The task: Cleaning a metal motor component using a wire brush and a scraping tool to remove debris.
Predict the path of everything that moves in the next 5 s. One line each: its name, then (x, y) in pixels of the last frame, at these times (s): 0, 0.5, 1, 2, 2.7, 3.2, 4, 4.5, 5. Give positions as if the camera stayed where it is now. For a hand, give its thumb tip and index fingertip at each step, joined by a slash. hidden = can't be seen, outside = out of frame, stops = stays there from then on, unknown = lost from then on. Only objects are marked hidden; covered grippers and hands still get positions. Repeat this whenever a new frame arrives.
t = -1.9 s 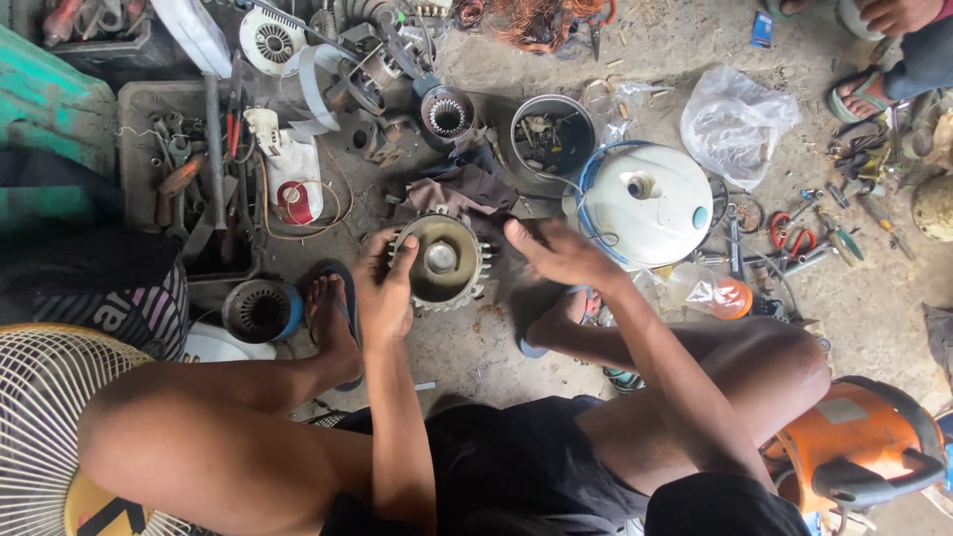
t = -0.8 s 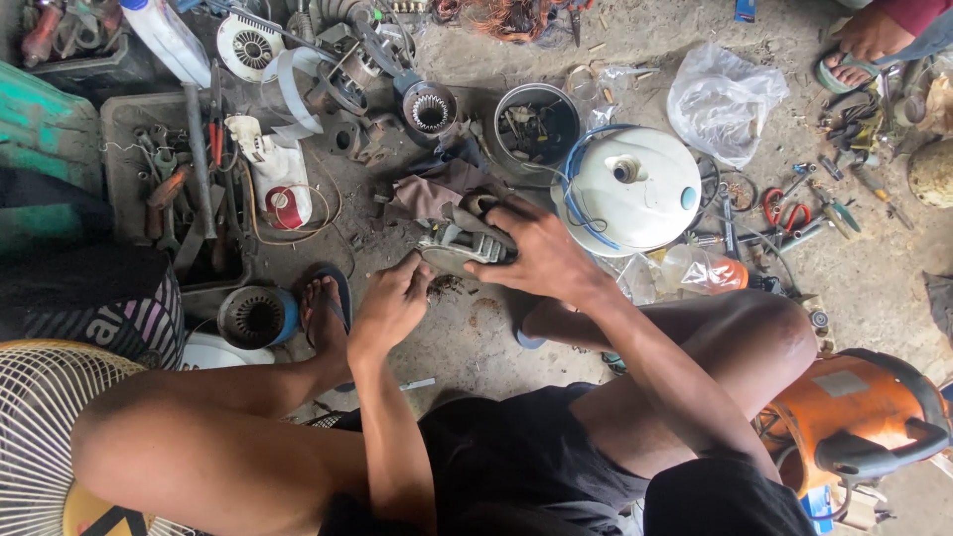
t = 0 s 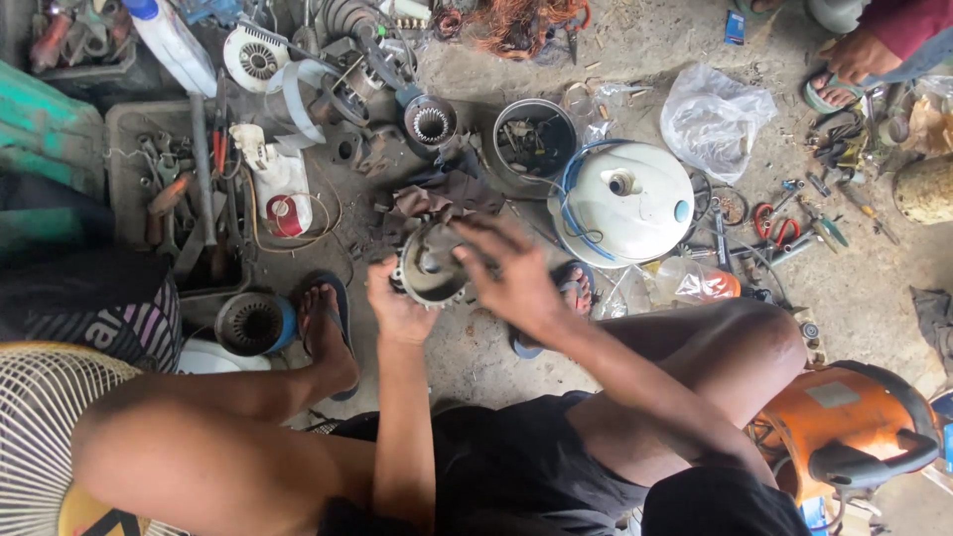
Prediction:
finned metal motor cover: (432, 265) (422, 264) (421, 256) (386, 246) (370, 255) (349, 254) (378, 269) stops
wire brush with yellow grip: hidden hidden hidden (433, 237) (452, 230) (480, 221) (443, 265) (435, 227) (422, 242)
small dark cleaning rag: (442, 243) (439, 270) (452, 275) (473, 283) stops
left hand: (381, 258)/(412, 243) (400, 273)/(402, 219) (471, 274)/(410, 210) (350, 226)/(351, 233) (310, 262)/(345, 228) (283, 226)/(347, 199) (373, 215)/(397, 236) (369, 211)/(392, 234) (380, 220)/(393, 245)
right hand: (460, 251)/(458, 225) (457, 294)/(429, 310) (472, 269)/(456, 249) (461, 262)/(465, 257) (435, 246)/(439, 239) (524, 290)/(510, 255) (442, 270)/(489, 212) (428, 242)/(480, 180) (415, 247)/(469, 188)

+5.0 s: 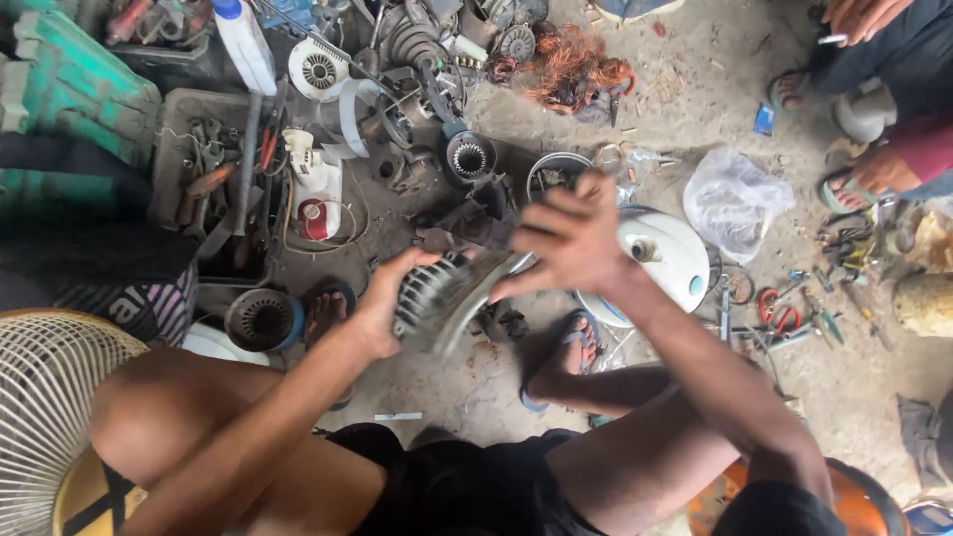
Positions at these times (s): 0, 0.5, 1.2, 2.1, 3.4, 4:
finned metal motor cover: (429, 298) (426, 309) (439, 295) (437, 287) (429, 271) (448, 310)
wire brush with yellow grip: (488, 286) (474, 307) (478, 304) (525, 218) (518, 221) (494, 298)
left hand: (440, 252)/(446, 277) (438, 257)/(433, 286) (446, 233)/(444, 261) (448, 216)/(459, 245) (421, 219)/(435, 237) (423, 285)/(432, 282)
right hand: (483, 291)/(540, 242) (469, 313)/(513, 257) (470, 308)/(512, 255) (511, 243)/(555, 200) (543, 220)/(565, 219) (509, 351)/(523, 334)

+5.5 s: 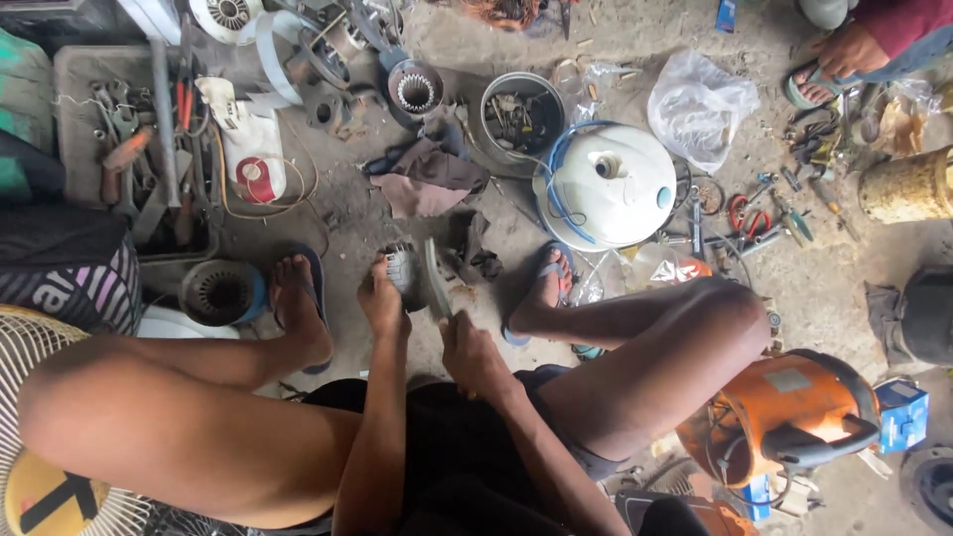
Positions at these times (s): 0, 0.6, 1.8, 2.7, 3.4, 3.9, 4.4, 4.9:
finned metal motor cover: (402, 275) (418, 273) (407, 283) (422, 282) (392, 276) (380, 271) (415, 277) (416, 279)
wire brush with yellow grip: (439, 293) (448, 250) (441, 269) (476, 259) (438, 261) (427, 266) (443, 238) (433, 243)
left hand: (381, 251)/(379, 259) (396, 248)/(389, 254) (396, 256)/(387, 263) (406, 257)/(409, 268) (368, 246)/(381, 260) (357, 244)/(372, 263) (382, 240)/(375, 261) (389, 244)/(391, 254)
right hand: (448, 325)/(452, 324) (443, 285)/(451, 284) (444, 294)/(451, 296) (481, 292)/(480, 290) (454, 285)/(459, 286) (448, 278)/(456, 275) (459, 273)/(475, 249) (448, 274)/(452, 255)

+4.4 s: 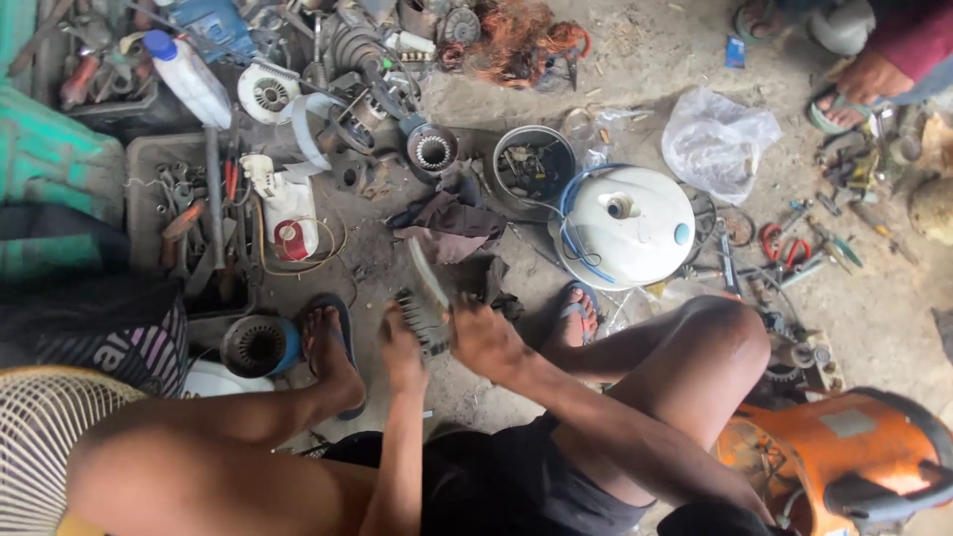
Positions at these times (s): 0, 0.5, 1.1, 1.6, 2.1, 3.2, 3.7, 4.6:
right hand: (455, 316)/(465, 293) (450, 317)/(453, 298) (448, 312)/(453, 300) (451, 298)/(455, 301) (452, 298)/(457, 298) (446, 305)/(462, 284) (448, 300)/(453, 277) (443, 308)/(450, 284)

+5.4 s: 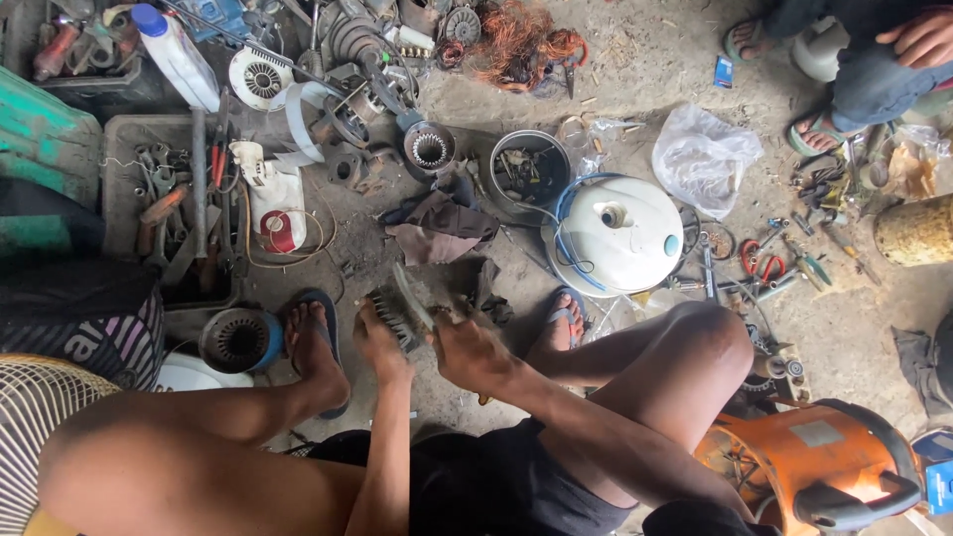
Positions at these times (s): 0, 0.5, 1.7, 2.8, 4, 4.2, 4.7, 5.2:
finned metal motor cover: (393, 319) (392, 312) (410, 317) (412, 308) (392, 301) (411, 299) stops
wire brush with yellow grip: (421, 313) (428, 302) (437, 280) (431, 283) (423, 283) (435, 272) stops
left hand: (365, 286)/(369, 299) (368, 279)/(366, 294) (386, 282)/(383, 292) (381, 279)/(390, 286) (362, 272)/(364, 284) (375, 266)/(379, 284) (380, 282)/(393, 288) (379, 281)/(387, 288)
right hand: (435, 335)/(443, 321) (442, 321)/(446, 309) (444, 305)/(453, 283) (441, 309)/(447, 287) (441, 313)/(447, 301) (453, 304)/(453, 284) (453, 309)/(454, 292) (450, 302)/(456, 284)

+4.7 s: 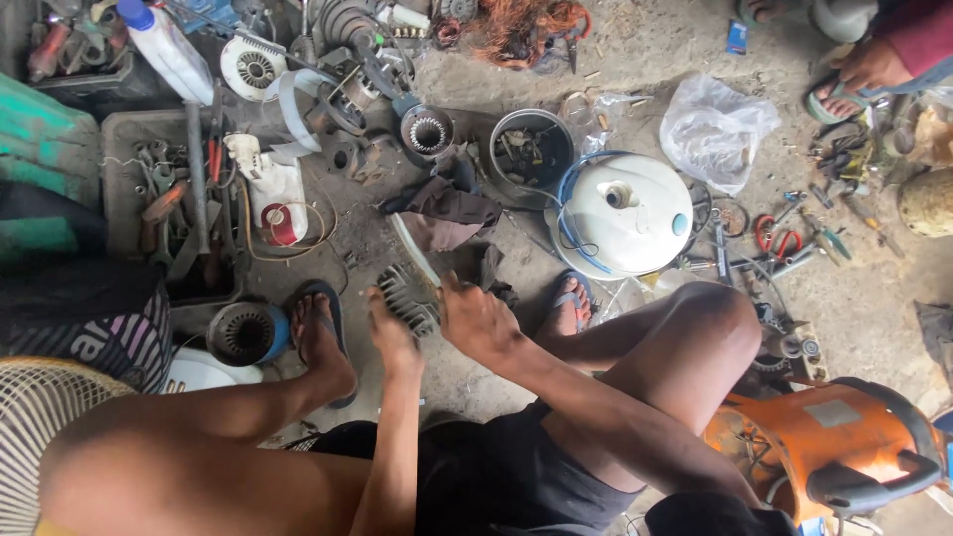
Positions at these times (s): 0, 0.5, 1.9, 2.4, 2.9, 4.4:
wire brush with yellow grip: (424, 265) (423, 264) (432, 263) (422, 258) (422, 265) (422, 287)
left hand: (369, 278)/(385, 282) (366, 278)/(378, 283) (362, 271)/(375, 280) (355, 272)/(365, 276) (347, 274)/(366, 276) (353, 284)/(367, 285)

